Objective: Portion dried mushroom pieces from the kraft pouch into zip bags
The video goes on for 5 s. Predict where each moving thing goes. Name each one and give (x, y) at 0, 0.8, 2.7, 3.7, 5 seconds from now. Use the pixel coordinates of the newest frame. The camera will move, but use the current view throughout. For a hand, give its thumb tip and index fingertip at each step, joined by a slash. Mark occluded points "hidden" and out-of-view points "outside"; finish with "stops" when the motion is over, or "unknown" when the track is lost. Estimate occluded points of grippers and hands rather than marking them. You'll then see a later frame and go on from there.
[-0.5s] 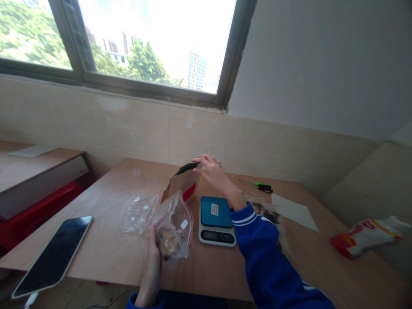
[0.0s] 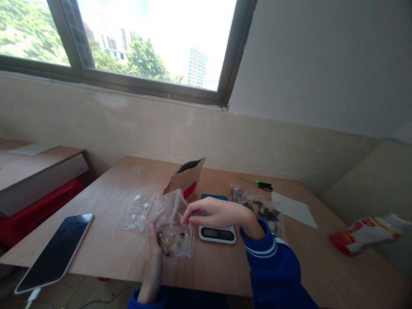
clear zip bag with red seal: (171, 223) (167, 223) (137, 214) stops
clear zip bag with red seal: (274, 225) (274, 225) (263, 231) (231, 252) (212, 244)
tan dried mushroom piece: (175, 232) (189, 217) hidden hidden hidden
right hand: (190, 218)/(183, 224) (198, 218)/(193, 212) (269, 221)/(264, 219) (237, 255)/(227, 253) (212, 241)/(211, 248)

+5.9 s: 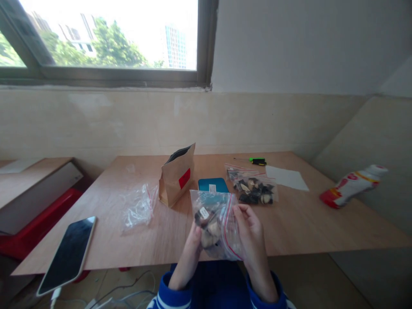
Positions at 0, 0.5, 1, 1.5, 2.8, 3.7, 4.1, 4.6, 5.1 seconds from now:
clear zip bag with red seal: (216, 225) (206, 221) (200, 219) (182, 215) (178, 213) stops
brown and cream dried mushroom piece: hidden hidden (204, 217) (209, 185) (177, 154) hidden hidden hidden hidden
left hand: (198, 222)/(208, 213) (198, 219)/(198, 209) (191, 219)/(189, 209) (168, 214)/(179, 211) (160, 215)/(172, 211) (159, 215)/(171, 212) (159, 215)/(171, 212) (160, 217)/(168, 212) (163, 216)/(169, 211)
right hand: (234, 205)/(234, 209) (223, 219)/(214, 211) (203, 226)/(201, 208) (212, 186)/(213, 175) (183, 152)/(174, 151) (182, 149)/(172, 139) (178, 148)/(174, 143) (186, 210)/(180, 207) (183, 217)/(183, 217)

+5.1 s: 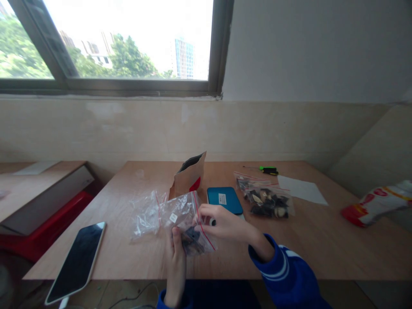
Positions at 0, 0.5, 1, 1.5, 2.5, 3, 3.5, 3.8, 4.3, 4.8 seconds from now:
clear zip bag with red seal: (186, 224) (184, 223) (182, 223) (183, 224) (178, 224) (178, 226) (156, 227) (141, 222) (148, 214) (149, 211)
dark dried mushroom piece: (191, 232) (193, 158) hidden hidden hidden hidden hidden hidden hidden hidden
brown dried mushroom piece: hidden hidden hidden hidden (178, 244) (188, 202) (198, 153) (190, 160) hidden hidden
left hand: (173, 227)/(178, 221) (162, 228)/(171, 221) (162, 227)/(175, 218) (173, 227)/(180, 218) (154, 229)/(171, 221) (165, 230)/(174, 220) (145, 230)/(150, 221) (135, 223)/(127, 215) (139, 208)/(139, 204) (152, 212)/(151, 204)
right hand: (195, 231)/(195, 230) (198, 153)/(193, 154) (203, 194)/(197, 201) (177, 241)/(173, 240) (206, 161)/(201, 155) unknown

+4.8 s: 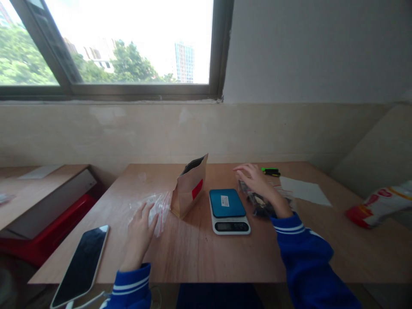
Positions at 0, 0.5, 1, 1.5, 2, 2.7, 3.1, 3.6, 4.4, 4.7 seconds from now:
clear zip bag with red seal: (261, 207) (266, 203) (260, 215) (220, 252) (222, 243) (222, 245) (222, 245) (214, 235) (219, 236) (236, 226)
left hand: (155, 215)/(154, 207) (150, 211)/(148, 204) (210, 224)/(222, 236) (214, 238)/(211, 240) (228, 244)/(228, 250) (223, 245)/(225, 250) (219, 243)/(224, 252) (214, 241)/(219, 254) (218, 253)/(218, 275) (215, 249)/(221, 275)
right hand: (239, 172)/(234, 172) (261, 197)/(261, 193) (265, 211)/(260, 219) (236, 267)/(228, 271) (225, 234)/(225, 235) (224, 241)/(219, 236) (224, 249)/(217, 236) (223, 245)/(215, 242) (242, 222)/(236, 222) (254, 207)/(249, 206)

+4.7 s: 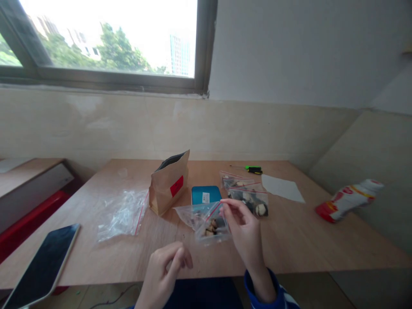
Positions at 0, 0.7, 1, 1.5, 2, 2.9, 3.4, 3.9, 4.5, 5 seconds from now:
clear zip bag with red seal: (206, 222) (190, 227) (190, 231) (189, 232) (164, 224) (164, 222) (165, 221) (167, 222) (159, 219) (148, 218)
dark-capped dried mushroom piece: hidden hidden hidden (188, 224) (189, 171) hidden hidden hidden hidden hidden
tan dried mushroom piece: hidden hidden hidden hidden hidden hidden hidden (169, 217) (179, 238) (185, 235)
left hand: (183, 245)/(188, 271) (174, 237)/(173, 221) (174, 238)/(175, 223) (177, 236)/(178, 222) (147, 229)/(154, 217) (144, 228)/(149, 216) (153, 230)/(152, 217) (146, 231)/(150, 218) (137, 229)/(141, 215) (127, 231)/(130, 216)
right hand: (225, 204)/(222, 202) (202, 218)/(197, 210) (193, 239)/(182, 210) (185, 228)/(184, 215) (194, 172)/(197, 167) (174, 185)/(168, 190) (167, 228)/(158, 226) (173, 208)/(171, 211) (181, 192)/(175, 195) (187, 241)/(186, 234)

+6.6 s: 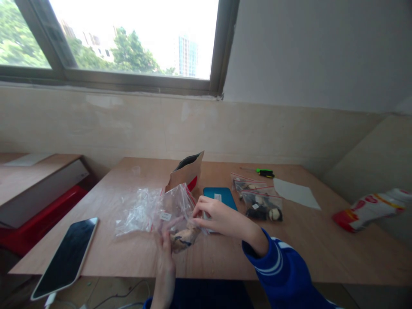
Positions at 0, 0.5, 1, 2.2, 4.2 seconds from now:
tan dried mushroom piece: (192, 223) (195, 152) hidden hidden hidden
left hand: (165, 232)/(163, 217) (157, 230)/(155, 216) unknown
right hand: (191, 221)/(192, 220) (200, 151)/(198, 153) (194, 193)/(189, 195) (188, 253)/(180, 230) (192, 213)/(189, 217)

